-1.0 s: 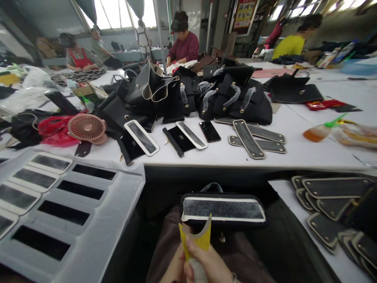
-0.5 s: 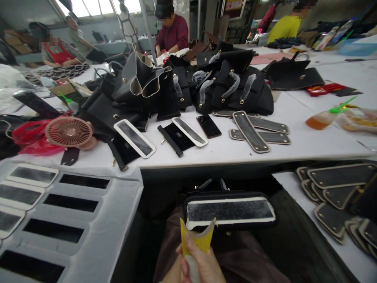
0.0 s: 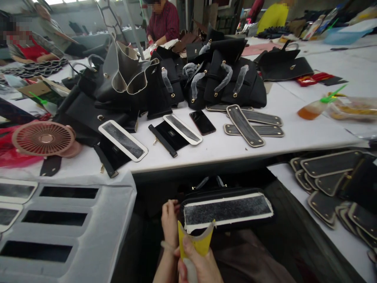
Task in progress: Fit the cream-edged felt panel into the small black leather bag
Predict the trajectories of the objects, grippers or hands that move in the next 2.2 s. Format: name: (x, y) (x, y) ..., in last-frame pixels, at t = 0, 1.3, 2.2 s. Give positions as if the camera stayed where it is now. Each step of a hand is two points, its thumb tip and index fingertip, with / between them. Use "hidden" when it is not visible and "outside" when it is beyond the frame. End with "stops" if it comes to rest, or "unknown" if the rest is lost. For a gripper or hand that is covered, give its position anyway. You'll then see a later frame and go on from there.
small black leather bag: hidden (237, 202) (232, 214)
yellow scraper: (195, 248) (206, 238) (220, 139)
right hand: (186, 235)/(175, 253) (188, 229)/(186, 257) (219, 141)/(220, 136)

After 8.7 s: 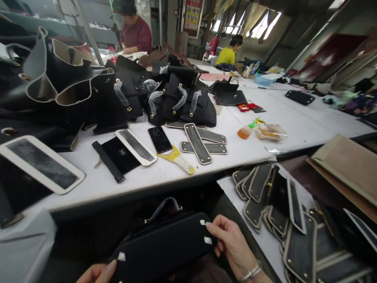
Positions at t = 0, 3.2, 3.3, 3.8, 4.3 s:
small black leather bag: (162, 232) (160, 237) (160, 237) (160, 235) (164, 240)
right hand: (206, 222)/(214, 233) (204, 222)/(213, 235) (204, 221)/(214, 234) (205, 220)/(213, 231) (204, 224)/(199, 208)

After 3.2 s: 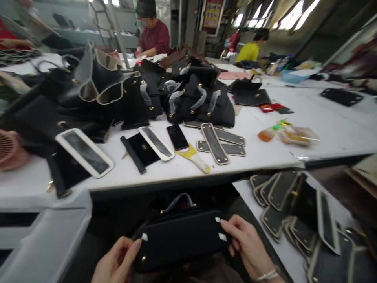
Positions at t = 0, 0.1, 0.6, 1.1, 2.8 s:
small black leather bag: (180, 226) (180, 226) (180, 224) (183, 229) (190, 236)
studded black base panel: (181, 241) (181, 241) (182, 237) (184, 240) (191, 241)
right hand: (223, 219)/(231, 234) (223, 218)/(232, 233) (223, 218)/(231, 231) (222, 221)/(217, 206) unknown

